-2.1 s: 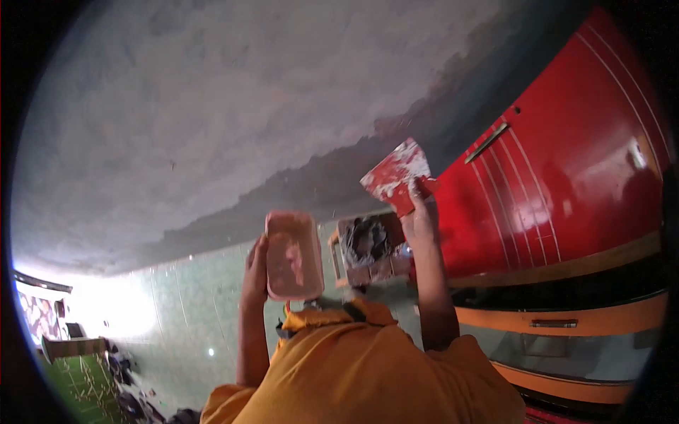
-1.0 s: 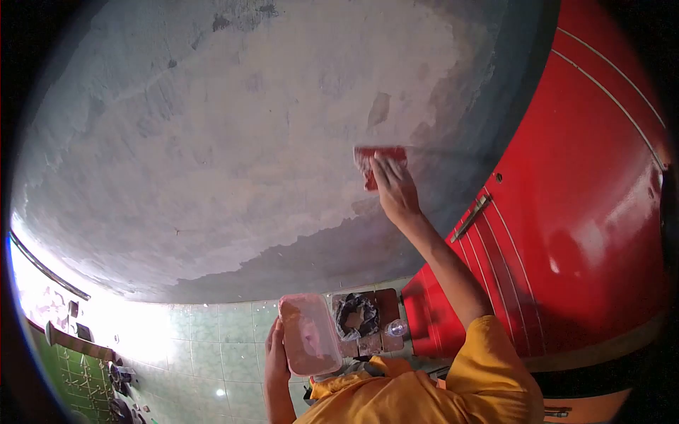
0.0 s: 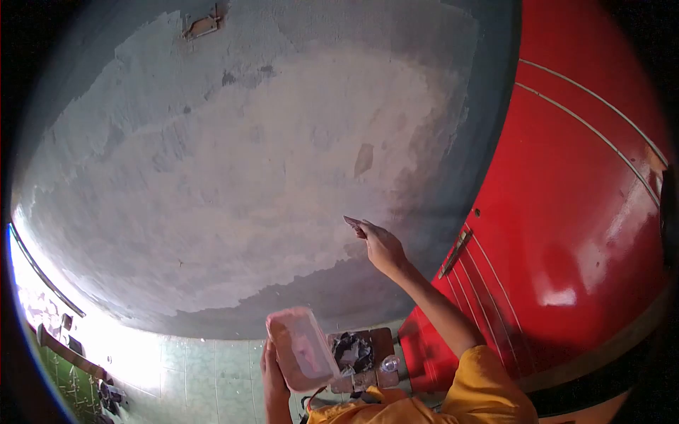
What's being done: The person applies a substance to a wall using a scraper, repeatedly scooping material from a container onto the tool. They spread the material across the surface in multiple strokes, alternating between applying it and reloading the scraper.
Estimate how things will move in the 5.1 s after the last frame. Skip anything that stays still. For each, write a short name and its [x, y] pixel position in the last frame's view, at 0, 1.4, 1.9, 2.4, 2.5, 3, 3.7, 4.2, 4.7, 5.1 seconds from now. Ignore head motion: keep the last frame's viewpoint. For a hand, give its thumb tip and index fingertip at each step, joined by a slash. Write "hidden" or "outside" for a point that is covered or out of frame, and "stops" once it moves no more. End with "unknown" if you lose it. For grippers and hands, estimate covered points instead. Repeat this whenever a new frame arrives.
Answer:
pink plastic container: [302, 349] [261, 349] [260, 362] [295, 354] [301, 351] [315, 343] [323, 343] [317, 343] [315, 345] [310, 348]
red plastic scraper: [358, 225] [245, 359] [269, 360] [345, 336] [376, 308] [394, 71] [386, 160] [406, 187] [385, 199] [391, 144]
left hand: [270, 344]/[278, 332] [235, 361]/[240, 343] [241, 356]/[249, 341] [260, 351]/[270, 339] [267, 347]/[279, 335] [278, 340]/[292, 327] [288, 341]/[301, 330] [284, 340]/[298, 330] [280, 342]/[295, 332] [278, 343]/[289, 333]
right hand: [365, 234]/[363, 222] [247, 361]/[248, 351] [274, 352]/[280, 347] [357, 329]/[358, 323] [389, 305]/[389, 298] [404, 99]/[395, 74] [404, 160]/[395, 144] [422, 189]/[412, 174] [394, 208]/[386, 190] [404, 157]/[394, 141]

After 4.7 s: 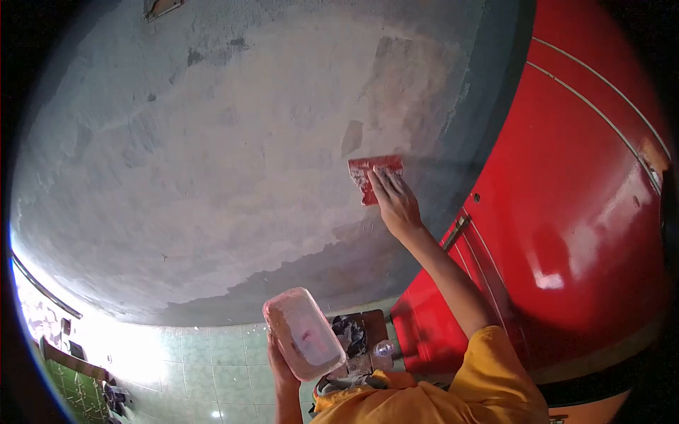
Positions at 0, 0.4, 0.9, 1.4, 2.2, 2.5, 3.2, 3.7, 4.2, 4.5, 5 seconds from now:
pink plastic container: [303, 334] [299, 337] [292, 338] [291, 339] [290, 340] [288, 340] [299, 334] [301, 333] [290, 332] [280, 335] [264, 334]
red plastic scraper: [373, 175] [380, 115] [369, 127] [372, 172] [404, 97] [382, 194] [425, 116] [415, 102] [381, 78] [351, 167] [333, 198]
left hand: [267, 334]/[282, 321] [265, 335]/[277, 322] [255, 338]/[269, 324] [256, 338]/[270, 324] [255, 337]/[270, 325] [253, 338]/[268, 326] [263, 331]/[279, 319] [264, 331]/[280, 318] [253, 332]/[269, 319] [245, 334]/[259, 320] [228, 333]/[240, 319]
right hand: [383, 184]/[374, 165] [395, 129]/[383, 111] [382, 141]/[372, 124] [378, 187]/[373, 165] [415, 127]/[405, 106] [396, 198]/[388, 183] [429, 147]/[423, 127] [424, 136]/[416, 114] [396, 114]/[385, 89] [370, 176]/[360, 159] [337, 206]/[338, 195]

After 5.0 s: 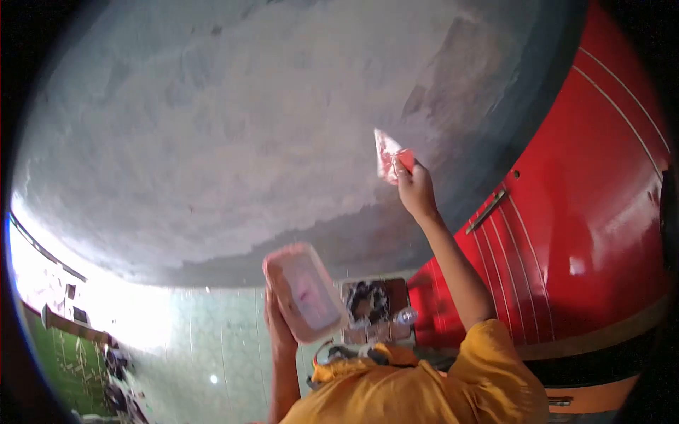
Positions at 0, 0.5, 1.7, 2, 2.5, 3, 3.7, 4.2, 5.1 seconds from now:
pink plastic container: [306, 291] [305, 297] [300, 310] [306, 309] [327, 302] [320, 294] [337, 299] [338, 306] [341, 309]
red plastic scraper: [392, 157] [382, 252] [377, 266] [378, 272] [365, 317] [386, 287] [426, 78] [412, 88] [413, 110]
left hand: [269, 290]/[279, 275] [265, 295]/[276, 280] [282, 290]/[275, 266] [299, 285]/[289, 261] [343, 270]/[324, 256] [305, 273]/[308, 269] [313, 280]/[321, 274] [312, 289]/[318, 283] [315, 293]/[317, 286]
right hand: [396, 165]/[396, 155] [393, 253]/[389, 248] [381, 256]/[383, 240] [384, 264]/[386, 247] [372, 307]/[368, 290] [397, 275]/[391, 265] [438, 100]/[430, 76] [430, 106]/[419, 84] [430, 111]/[419, 94]

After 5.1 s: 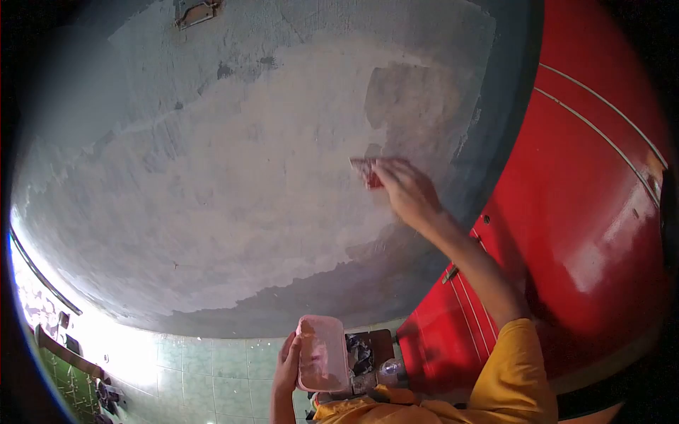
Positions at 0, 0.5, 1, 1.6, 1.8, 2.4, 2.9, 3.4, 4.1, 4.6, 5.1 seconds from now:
pink plastic container: [323, 353] [321, 360] [323, 364] [328, 360] [328, 360] [329, 361] [322, 362] [306, 362] [286, 375] [285, 380] [281, 386]
red plastic scraper: [371, 171] [370, 146] [369, 147] [421, 53] [393, 148] [410, 132] [393, 122] [363, 136] [374, 177] [366, 184] [351, 209]
left hand: [297, 339]/[301, 333] [295, 345]/[302, 339] [297, 351]/[302, 343] [304, 346]/[307, 339] [304, 346]/[308, 339] [304, 346]/[310, 339] [297, 348]/[302, 342] [281, 346]/[284, 340] [263, 360]/[268, 353] [261, 364]/[266, 357] [255, 370]/[261, 362]
right hand: [387, 170]/[376, 155] [389, 150]/[377, 130] [390, 156]/[377, 136] [437, 89]/[423, 66] [409, 154]/[396, 139] [429, 146]/[418, 127] [413, 136]/[401, 121] [386, 156]/[369, 135] [381, 197]/[373, 175] [379, 197]/[370, 179] [363, 214]/[355, 200]

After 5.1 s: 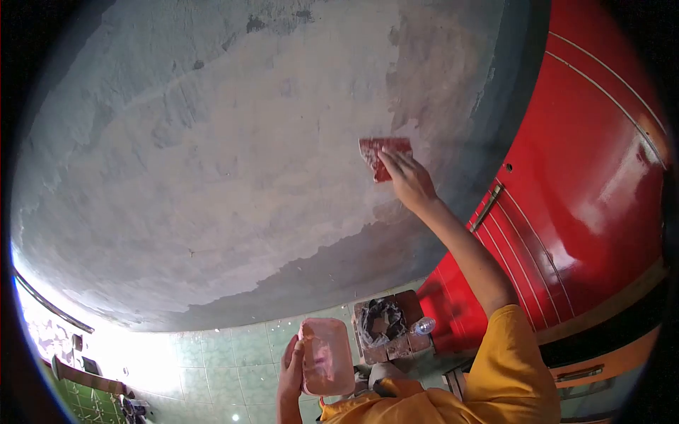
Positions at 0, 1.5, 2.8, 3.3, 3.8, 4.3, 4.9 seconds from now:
pink plastic container: [327, 356] [372, 314] [344, 306] [309, 305] [304, 303] stops
red plastic scraper: [382, 155] [412, 296] [362, 294] [324, 289] [299, 294] [308, 284] [314, 288]
left hand: [299, 343]/[300, 335] [335, 341]/[331, 319] [309, 320]/[304, 301] [284, 309]/[282, 294] [275, 305]/[280, 287] [282, 297]/[272, 284] [284, 299]/[278, 285]
right hand: [395, 159]/[385, 145] [416, 302]/[417, 289] [369, 300]/[365, 287] [325, 300]/[327, 287] [302, 300]/[310, 293] [311, 290]/[315, 280] [318, 293]/[319, 284]

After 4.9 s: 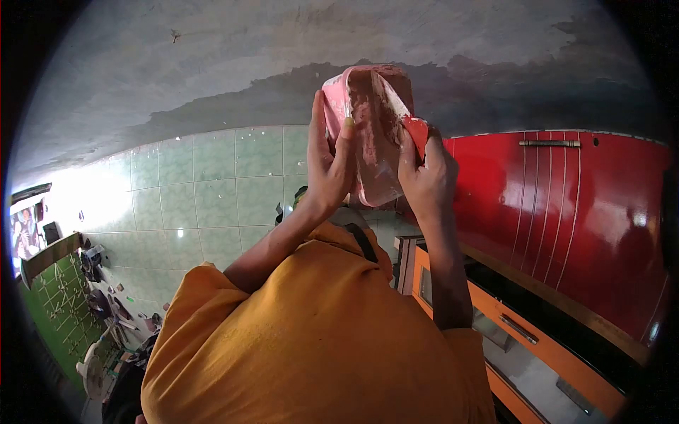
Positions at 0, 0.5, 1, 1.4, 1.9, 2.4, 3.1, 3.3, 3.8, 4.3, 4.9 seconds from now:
pink plastic container: [369, 134] [367, 137] [359, 151] [363, 155] [369, 152] [392, 151] [412, 147] [408, 146] [389, 136] [361, 116] [363, 117]
red plastic scraper: [399, 123] [406, 152] [377, 130] [374, 143] [397, 145] [452, 166] hidden [542, 15] [579, 20] outside [575, 1]
left hand: [344, 123]/[326, 95] [338, 136]/[317, 104] [332, 138]/[335, 117] [334, 145]/[334, 117] [343, 140]/[341, 112] [357, 128]/[361, 107] [372, 127]/[389, 114] [367, 128]/[382, 117] [352, 111]/[367, 101] [321, 88]/[341, 79] [321, 93]/[341, 82]
right hand: [403, 133]/[409, 121] [406, 165]/[416, 152] [379, 143]/[392, 130] [381, 153]/[393, 131] [392, 161]/[407, 138] [467, 170]/[466, 163] unknown

